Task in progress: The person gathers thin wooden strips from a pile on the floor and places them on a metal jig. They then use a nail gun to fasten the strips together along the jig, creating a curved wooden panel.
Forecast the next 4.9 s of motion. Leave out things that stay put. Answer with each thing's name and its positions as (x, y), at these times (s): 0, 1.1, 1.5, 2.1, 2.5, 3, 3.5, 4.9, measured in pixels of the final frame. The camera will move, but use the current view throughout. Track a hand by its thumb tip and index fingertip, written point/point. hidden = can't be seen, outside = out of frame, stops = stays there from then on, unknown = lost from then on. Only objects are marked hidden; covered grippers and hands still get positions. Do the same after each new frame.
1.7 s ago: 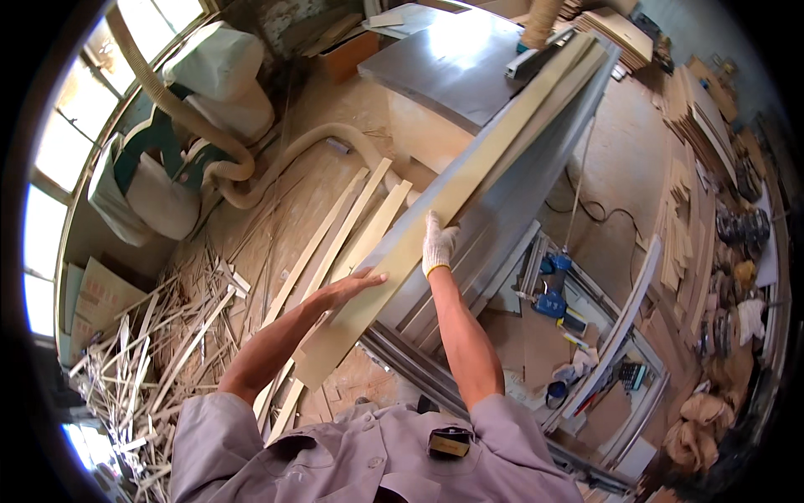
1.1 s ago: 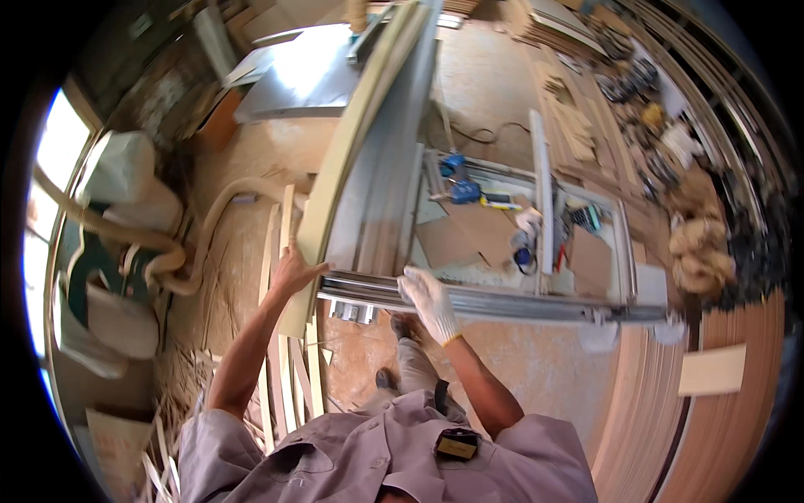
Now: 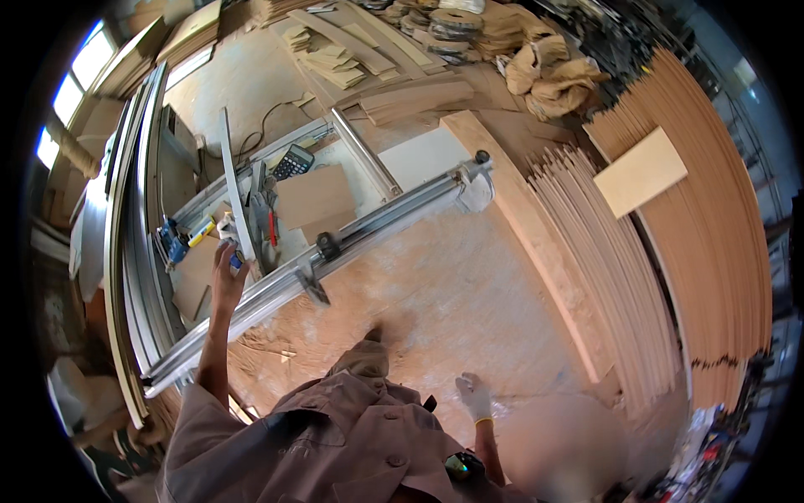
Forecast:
metal sliding saw table with frame: (226, 226) (226, 226) (226, 226) (226, 226) (226, 226) (226, 226) (226, 226) (177, 173)
left hand: (246, 264)/(232, 247) (374, 189)/(355, 197) (362, 161)/(344, 177) (349, 143)/(345, 158) (343, 162)/(348, 176) (229, 171)/(247, 183) (250, 179)/(258, 186) (230, 105)/(239, 109)
right hand: (456, 380)/(463, 374) (586, 240)/(586, 245) (533, 134)/(535, 138) (463, 69)/(467, 70) (406, 80)/(409, 79) (339, 58)/(342, 60) (307, 42)/(311, 42) (166, 76)/(168, 74)

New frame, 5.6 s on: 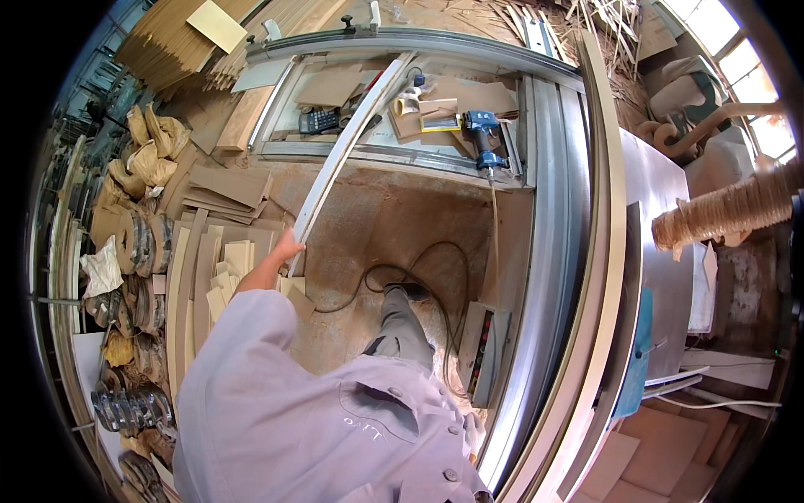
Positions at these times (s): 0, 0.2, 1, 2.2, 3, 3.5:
long wide pale yellow wooden strip: (612, 233) (612, 233) (612, 233) (612, 233) (612, 233) (598, 327)
metal sliding saw table with frame: (415, 119) (418, 115) (411, 121) (414, 132) (441, 121) (441, 121)
left hand: (305, 247)/(298, 233) (321, 259)/(316, 248) (269, 254)/(266, 242) (275, 271)/(267, 267) (422, 175)/(420, 173) (606, 234)/(633, 226)
right hand: (471, 415)/(466, 415) (473, 408)/(468, 407) (463, 371)/(459, 372) (512, 304)/(512, 305) (576, 328)/(592, 334) (588, 368)/(605, 385)

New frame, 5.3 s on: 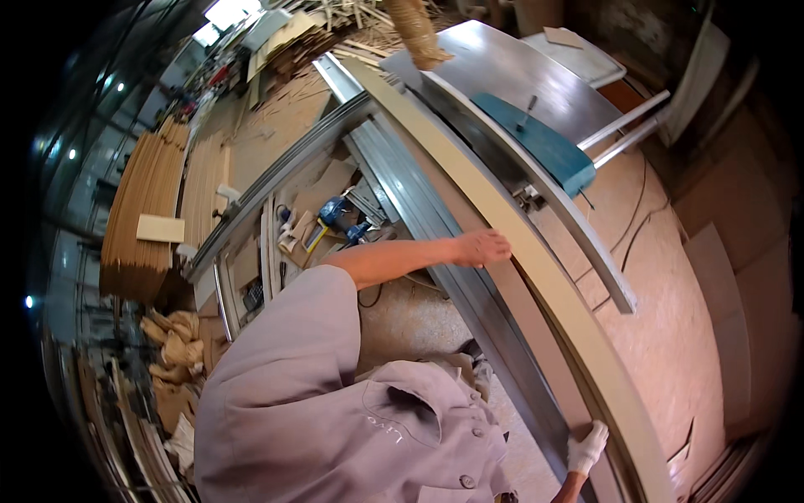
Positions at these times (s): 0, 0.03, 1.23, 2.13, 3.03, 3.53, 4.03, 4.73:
long wide pale yellow wooden strip: (520, 239) (520, 239) (518, 227) (522, 216) stops
pair of narrow brown and yellow wooden strips: (534, 327) (536, 326) (502, 309) (504, 306) (515, 359) (519, 394) (537, 418) (526, 403)
left hand: (484, 268)/(508, 259) (486, 273)/(509, 263) (497, 237)/(513, 220) (464, 271)/(481, 261) (466, 293)/(470, 290) (430, 292)/(458, 285) (431, 290)/(457, 282) (491, 374)/(513, 367)
right hand: (575, 439)/(593, 426) (577, 440)/(594, 427) (578, 462)/(592, 446) (579, 453)/(593, 442) (582, 478)/(584, 470) (570, 465)/(575, 460) (558, 466)/(574, 456) (594, 489)/(601, 487)

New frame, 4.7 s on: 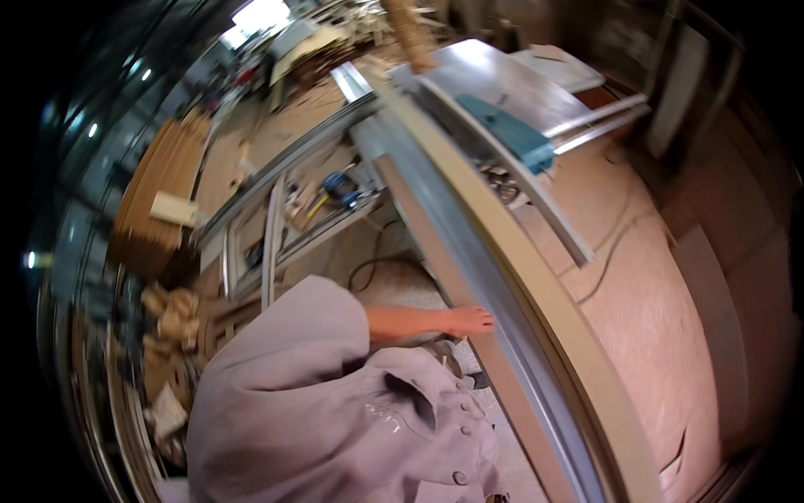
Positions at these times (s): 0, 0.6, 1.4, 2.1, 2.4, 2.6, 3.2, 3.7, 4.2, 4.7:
pair of narrow brown and yellow wooden strips: (502, 377) (502, 360) (488, 334) (489, 335) (483, 322) (472, 307) (462, 283) (483, 292) (500, 314) (495, 334)
metal sliding saw table with frame: (305, 205) (305, 205) (303, 204) (306, 196) (302, 185) (330, 140) stops
left hand: (467, 340)/(488, 333) (461, 297)/(470, 291) (355, 255)/(339, 236) (345, 260)/(335, 242) (347, 259)/(337, 244) (352, 241)/(343, 228) (412, 230)/(426, 214) (417, 226)/(429, 205) (397, 212)/(417, 198) (388, 208)/(409, 194)
right hand: outside/(593, 501) (531, 441)/(552, 424) (507, 402)/(531, 380) (515, 414)/(538, 393) (509, 403)/(534, 380) (492, 374)/(519, 349) (494, 349)/(511, 331) (494, 354)/(530, 324) (513, 340)/(528, 323) (494, 365)/(518, 334)

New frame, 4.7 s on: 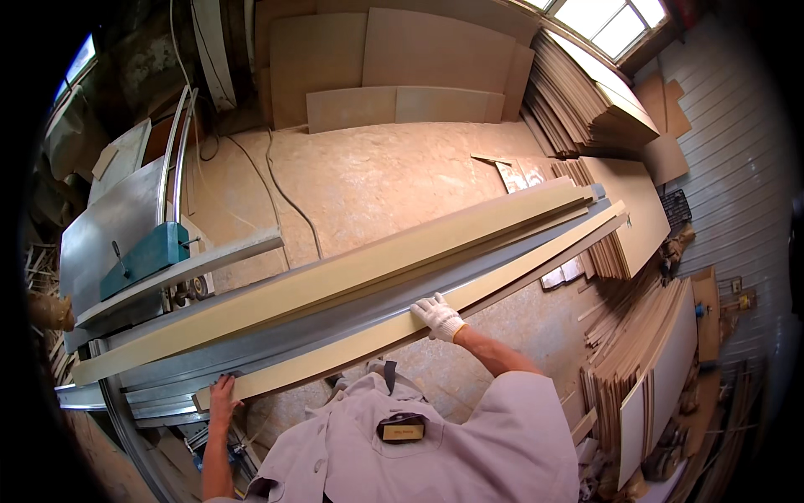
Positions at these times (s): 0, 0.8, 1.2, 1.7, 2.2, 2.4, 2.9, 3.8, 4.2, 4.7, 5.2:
blue pneumatic nail gun: (221, 454) (221, 454) (221, 454) (221, 454) (221, 454) (221, 454) (221, 454) (213, 453) (202, 438) (480, 370) (559, 389)
pair of narrow brown and yellow wooden strips: (400, 329) (407, 329) (410, 336) (401, 333) (381, 347) (369, 350) (362, 354) (341, 361) (303, 395) (456, 276) (456, 276)
left hand: (242, 406)/(231, 379) (232, 410)/(223, 382) (230, 413)/(220, 386) (233, 417)/(225, 392) (242, 383)/(240, 374) (237, 383)/(237, 372) (233, 384)/(232, 374) (215, 442)/(217, 444) (226, 436)/(215, 442) (457, 393)/(462, 373) (522, 386)/(543, 362)
right hand: (431, 333)/(413, 309) (435, 322)/(428, 313) (438, 326)/(432, 318) (431, 334)/(418, 313) (449, 330)/(436, 309) (445, 336)/(431, 309) (433, 334)/(425, 318) (365, 353)/(361, 329) (305, 402)/(295, 367) (466, 362)/(463, 360) (569, 388)/(566, 371)

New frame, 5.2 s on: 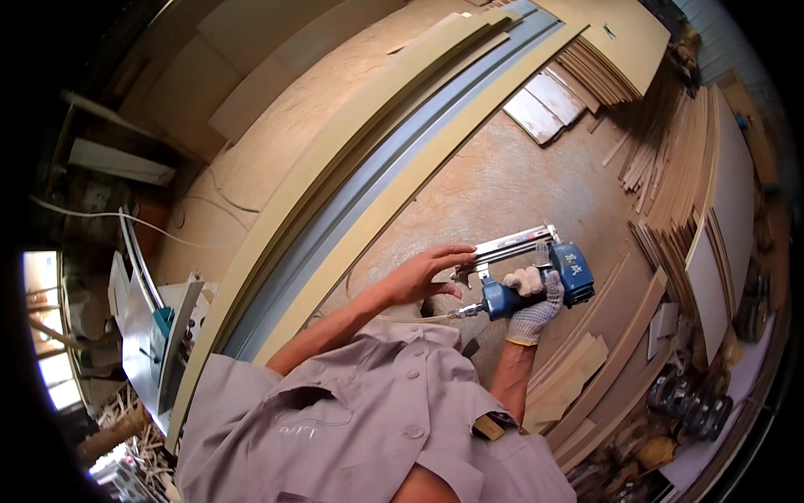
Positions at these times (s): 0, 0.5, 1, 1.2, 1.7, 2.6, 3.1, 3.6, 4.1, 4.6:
blue pneumatic nail gun: (538, 279) (559, 252) (618, 169) (640, 142) (671, 68) (596, 44) (596, 39) (593, 40) (604, 35) (603, 32)
pair of narrow brown and yellow wooden strips: (400, 195) (400, 195) (400, 195) (400, 195) (509, 91) (502, 148) (526, 148) (533, 146) stops
left hand: (455, 300)/(474, 253) (481, 271)/(494, 229) (557, 151)/(554, 133) (551, 101)/(544, 90) (579, 43)/(569, 33) (582, 45)/(575, 36) stops
right hand: (555, 274)/(541, 246) (576, 253)/(558, 252) (625, 166)/(618, 172) (648, 140)/(642, 146) (664, 67)/(666, 71) (596, 42)/(597, 46) (597, 40)/(598, 43) (593, 41)/(595, 43) (606, 38)/(605, 40) (606, 35)/(606, 35)

